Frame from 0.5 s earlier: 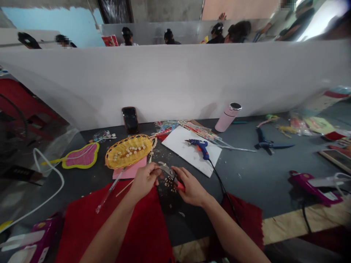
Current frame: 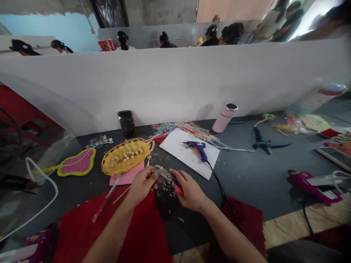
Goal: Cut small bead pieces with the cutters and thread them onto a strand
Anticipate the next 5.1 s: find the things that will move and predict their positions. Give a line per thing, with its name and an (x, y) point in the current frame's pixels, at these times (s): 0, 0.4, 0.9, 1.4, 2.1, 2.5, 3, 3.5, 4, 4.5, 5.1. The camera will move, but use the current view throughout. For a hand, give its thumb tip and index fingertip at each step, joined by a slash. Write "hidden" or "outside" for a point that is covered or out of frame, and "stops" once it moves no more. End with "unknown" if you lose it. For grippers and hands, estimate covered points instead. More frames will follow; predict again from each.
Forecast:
right hand: (179, 191)/(170, 171) (179, 190)/(171, 169) (178, 190)/(170, 170) (176, 193)/(168, 174) (175, 199)/(167, 178) (175, 195)/(167, 174) (175, 192)/(168, 175) (175, 195)/(169, 175) (177, 192)/(169, 172) (173, 194)/(168, 175) (172, 199)/(167, 176)

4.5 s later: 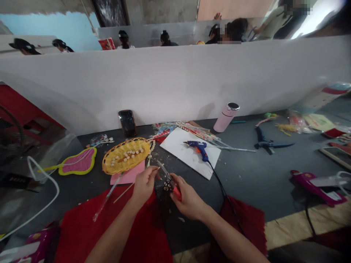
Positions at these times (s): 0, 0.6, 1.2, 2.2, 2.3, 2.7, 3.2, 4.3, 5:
red-handled cutters: (173, 183) (175, 185) (175, 183) (175, 184) (176, 183) (186, 168) (181, 180) (183, 171) (186, 175)
thin wooden stick: (158, 169) (159, 169) (159, 169) (158, 169) (155, 165) (168, 182) (172, 192) (156, 178) (169, 186)
left hand: (157, 170)/(160, 171) (157, 170)/(160, 173) (159, 171)/(161, 170) (157, 170)/(160, 177) (153, 168)/(157, 174) (165, 184)/(167, 190) (171, 193)/(174, 196) (156, 179)/(159, 179) (167, 186)/(168, 187)
right hand: (174, 194)/(169, 174) (172, 199)/(167, 176) (174, 195)/(170, 174) (176, 203)/(167, 182) (176, 202)/(167, 184) (179, 179)/(178, 167) (176, 187)/(172, 177) (184, 177)/(182, 164) (172, 189)/(170, 186)

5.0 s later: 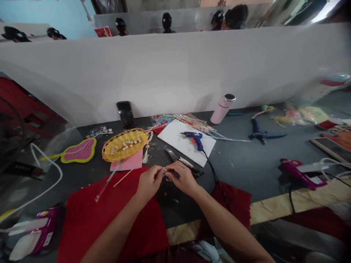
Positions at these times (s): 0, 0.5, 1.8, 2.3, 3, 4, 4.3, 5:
red-handled cutters: (181, 160) (181, 160) (181, 160) (177, 161) (172, 146) (190, 149) (185, 152) (169, 159)
thin wooden stick: (165, 170) (165, 171) (163, 169) (154, 172) stops
small pale bead piece: hidden hidden (159, 168) (152, 166) (153, 148) hidden hidden (155, 151)
left hand: (163, 171)/(164, 172) (164, 172)/(164, 179) (157, 169)/(158, 168) (151, 168)/(152, 164) (153, 149)/(154, 150) (178, 177)/(178, 181) (168, 165)/(169, 167) (155, 153)/(157, 154)
right hand: (167, 173)/(165, 171) (169, 171)/(166, 174) (170, 168)/(165, 167) (182, 166)/(181, 164) (174, 165)/(172, 155) (190, 156)/(193, 154) (181, 168)/(178, 159) (177, 170)/(170, 165)

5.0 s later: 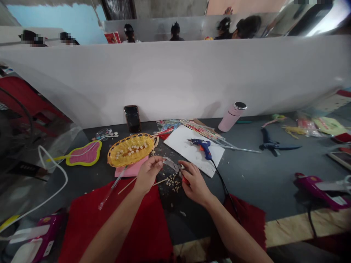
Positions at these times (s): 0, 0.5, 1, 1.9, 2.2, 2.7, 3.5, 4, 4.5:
red-handled cutters: (178, 169) (178, 172) (177, 173) (178, 172) (183, 169) (187, 170) (199, 161) (196, 163) (185, 167)
left hand: (163, 162)/(165, 163) (164, 162)/(165, 163) (162, 163)/(164, 163) (163, 164)/(164, 165) (164, 163)/(164, 164) (164, 163)/(163, 163) (191, 195)/(190, 199) (191, 197)/(189, 200) (189, 195)/(188, 197)
right hand: (185, 181)/(178, 175) (184, 181)/(177, 176) (184, 182)/(177, 172) (183, 180)/(178, 165) (184, 175)/(181, 160) (184, 173)/(185, 175) (199, 162)/(195, 163) (192, 171)/(187, 164) (185, 177)/(180, 170)

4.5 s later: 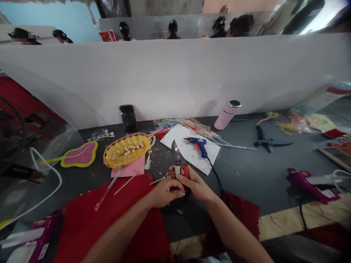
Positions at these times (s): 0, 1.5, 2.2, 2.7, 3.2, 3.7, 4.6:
red-handled cutters: (180, 165) (172, 171) (172, 172) (172, 170) (172, 171) (177, 170) (172, 171)
left hand: (185, 192)/(183, 195) (156, 161)/(157, 162) (155, 161)/(157, 162) (153, 159)/(156, 160) (153, 159)/(155, 161) (154, 160)/(156, 160) (158, 162)/(160, 164)
right hand: (181, 175)/(175, 169) (178, 181)/(173, 180) (178, 180)/(172, 179) (177, 179)/(173, 177) (178, 181)/(172, 177) (178, 176)/(175, 170) (179, 181)/(173, 174)

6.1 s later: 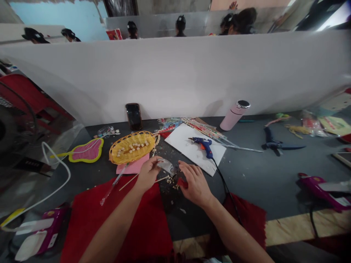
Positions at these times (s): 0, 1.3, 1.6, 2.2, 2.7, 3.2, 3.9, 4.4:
red-handled cutters: (175, 172) (181, 167) (176, 170) (176, 170) (174, 173) stops
left hand: (161, 166)/(165, 164) (163, 160)/(162, 160) (163, 160)/(162, 160) (163, 160)/(162, 159) (161, 161)/(159, 160) (159, 161)/(159, 160) stops
right hand: (183, 181)/(176, 167) (184, 178)/(179, 174) (182, 179)/(178, 174) (181, 179)/(176, 175) (178, 183)/(173, 179) (177, 184)/(173, 182) (176, 185)/(173, 184) (177, 183)/(174, 180)

